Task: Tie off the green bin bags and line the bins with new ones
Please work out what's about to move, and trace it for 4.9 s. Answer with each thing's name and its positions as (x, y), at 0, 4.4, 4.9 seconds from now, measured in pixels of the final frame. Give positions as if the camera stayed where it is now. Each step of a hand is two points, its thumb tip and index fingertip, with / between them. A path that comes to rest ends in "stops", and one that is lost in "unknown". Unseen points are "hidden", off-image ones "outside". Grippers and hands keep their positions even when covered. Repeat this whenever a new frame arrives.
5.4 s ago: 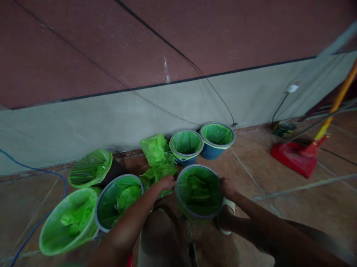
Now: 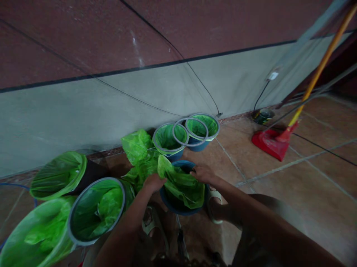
left hand: (166, 180)/(161, 183) (170, 174)/(166, 175) (166, 181)/(167, 175)
right hand: (189, 173)/(191, 173) (170, 189)/(171, 191) (172, 185)/(174, 189)

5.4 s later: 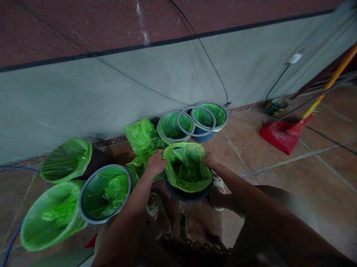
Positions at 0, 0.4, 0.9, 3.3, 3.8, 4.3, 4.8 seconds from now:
filled green drawstring bag: (187, 168) (189, 168) (184, 172) (185, 175) stops
left hand: (163, 160)/(162, 152) (166, 158)/(168, 154) (172, 144)/(172, 138) (185, 154)/(186, 161) (188, 161)/(194, 162) (182, 158)/(189, 160) (186, 155)/(190, 154)

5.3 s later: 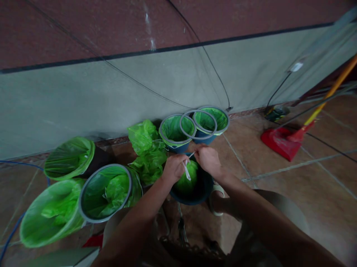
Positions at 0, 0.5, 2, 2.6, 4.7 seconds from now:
filled green drawstring bag: (187, 178) (186, 179) (184, 178) (184, 179) (192, 173)
right hand: (197, 152)/(197, 153) (193, 152)/(191, 155) (185, 157)/(186, 161) (187, 168)/(188, 167) unknown

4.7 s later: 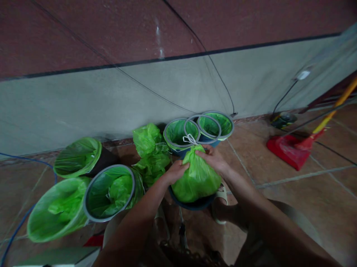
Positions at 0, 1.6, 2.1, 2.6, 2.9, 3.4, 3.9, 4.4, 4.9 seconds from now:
filled green drawstring bag: (195, 177) (121, 153) stops
empty green bin bag: (152, 166) (152, 166) (145, 162) (132, 157) (157, 142) (177, 154) (190, 161) (192, 164) (194, 168)
left hand: (192, 165)/(193, 169) (136, 138)/(142, 136) unknown

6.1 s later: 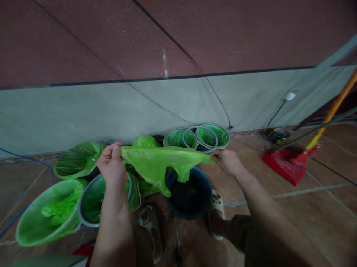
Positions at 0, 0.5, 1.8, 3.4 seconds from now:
empty green bin bag: (166, 164) (179, 153) (212, 161) (207, 175)
left hand: (119, 144)/(121, 144) (134, 146)/(137, 147) (181, 176)/(185, 171) (172, 163)/(173, 165)
right hand: (213, 157)/(211, 160) (231, 146)/(229, 135) (254, 135)/(255, 136) (181, 200)/(178, 200)

